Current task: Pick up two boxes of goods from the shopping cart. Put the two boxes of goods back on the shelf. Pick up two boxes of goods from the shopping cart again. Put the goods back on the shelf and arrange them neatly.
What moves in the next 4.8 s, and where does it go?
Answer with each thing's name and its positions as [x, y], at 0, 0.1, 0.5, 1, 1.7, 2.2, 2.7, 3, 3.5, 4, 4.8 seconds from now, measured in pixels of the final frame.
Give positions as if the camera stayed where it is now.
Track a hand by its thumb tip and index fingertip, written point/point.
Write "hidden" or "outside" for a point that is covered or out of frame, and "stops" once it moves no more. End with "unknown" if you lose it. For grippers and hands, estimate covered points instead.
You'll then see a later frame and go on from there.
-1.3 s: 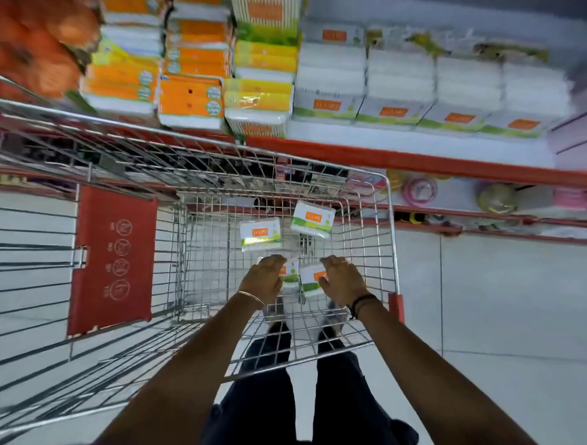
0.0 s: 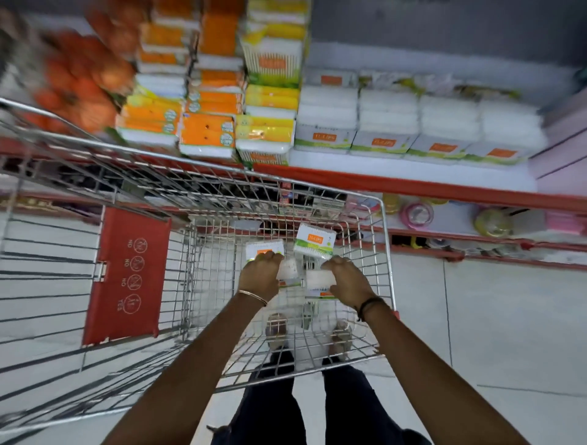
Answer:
white Tulips cotton swab box: [288, 272] [289, 259] [316, 195] [340, 142] [323, 146] stops
white Tulips cotton swab box: [319, 283] [323, 271] [365, 200] [385, 147] [385, 153] stops
white Tulips cotton swab box: [264, 250] [264, 250] [264, 250] [264, 250] [264, 250] [270, 246] [274, 260] [271, 266] [294, 237] [439, 194] [492, 155]
white Tulips cotton swab box: [315, 241] [315, 241] [315, 241] [315, 241] [315, 241] [311, 237] [311, 250] [306, 259] [344, 234] [483, 187] [499, 164]
left hand: [273, 281]/[280, 257] [274, 267]/[279, 243] [292, 204]/[309, 167] [318, 152]/[344, 114] [302, 184]/[307, 175] [266, 258]/[263, 239] [264, 274]/[262, 246] [255, 275]/[261, 254] [274, 250]/[279, 219] [396, 200]/[410, 164] [441, 159]/[460, 136]
right hand: [332, 290]/[323, 264] [335, 279]/[327, 252] [379, 213]/[371, 177] [411, 158]/[395, 125] [357, 197]/[352, 182] [315, 245]/[324, 229] [313, 260]/[321, 237] [314, 265]/[313, 243] [357, 247]/[349, 217] [510, 203]/[500, 164] [534, 175]/[517, 143]

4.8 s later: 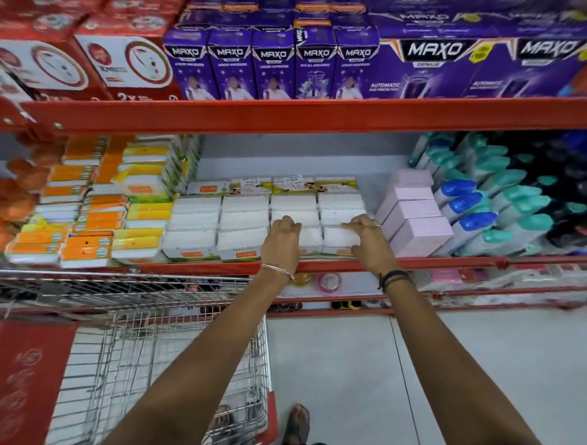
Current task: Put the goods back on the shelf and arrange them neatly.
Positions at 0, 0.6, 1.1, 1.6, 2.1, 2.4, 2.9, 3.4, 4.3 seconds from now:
white Tulips cotton swab box: [307, 241] [297, 241] [296, 240] [284, 240] stops
white Tulips cotton swab box: [340, 240] [346, 241] [346, 239] [353, 241] stops
left hand: [283, 245]/[297, 225] [298, 245]/[291, 240] [274, 232]/[285, 245] [157, 255]/[184, 258] [186, 240]/[190, 245] [185, 233]/[189, 234] [212, 222]/[205, 201] [228, 224]/[219, 200] [263, 225]/[255, 202]
right hand: [360, 248]/[344, 225] [360, 236]/[371, 232] [364, 232]/[340, 247] [270, 246]/[245, 264] [258, 240]/[236, 256] [237, 237]/[237, 237] [235, 222]/[256, 201] [274, 214]/[290, 196] [297, 229]/[311, 206]

